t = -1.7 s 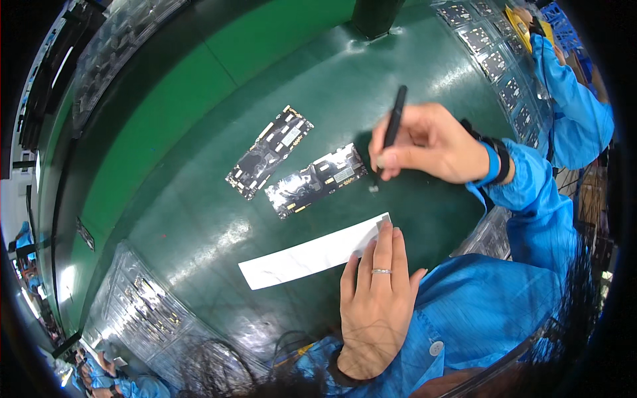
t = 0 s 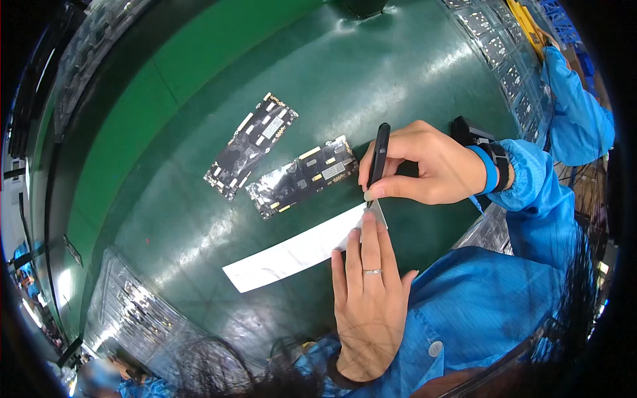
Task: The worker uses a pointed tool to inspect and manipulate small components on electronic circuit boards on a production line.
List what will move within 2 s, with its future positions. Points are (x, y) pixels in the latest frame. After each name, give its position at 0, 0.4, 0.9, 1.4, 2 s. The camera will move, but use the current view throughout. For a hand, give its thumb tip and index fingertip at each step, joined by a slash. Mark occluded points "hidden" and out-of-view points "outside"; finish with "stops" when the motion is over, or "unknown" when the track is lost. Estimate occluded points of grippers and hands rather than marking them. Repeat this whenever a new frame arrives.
black tweezers: (378, 162) (380, 104) outside (317, 43) (307, 39)
black circuit board: (303, 177) (303, 177) (324, 228) (334, 218) (336, 216)
tiny gray sticker: hidden (358, 175) (297, 52) (301, 104) (293, 102)
left hand: (412, 277)/(379, 227) (407, 274)/(378, 225) (303, 189)/(292, 181) (344, 238)/(327, 198) (341, 211)/(304, 163)
right hand: (374, 197)/(368, 181) (369, 133)/(357, 131) (321, 5)/(307, 15) (307, 66)/(296, 67) (294, 69)/(287, 71)

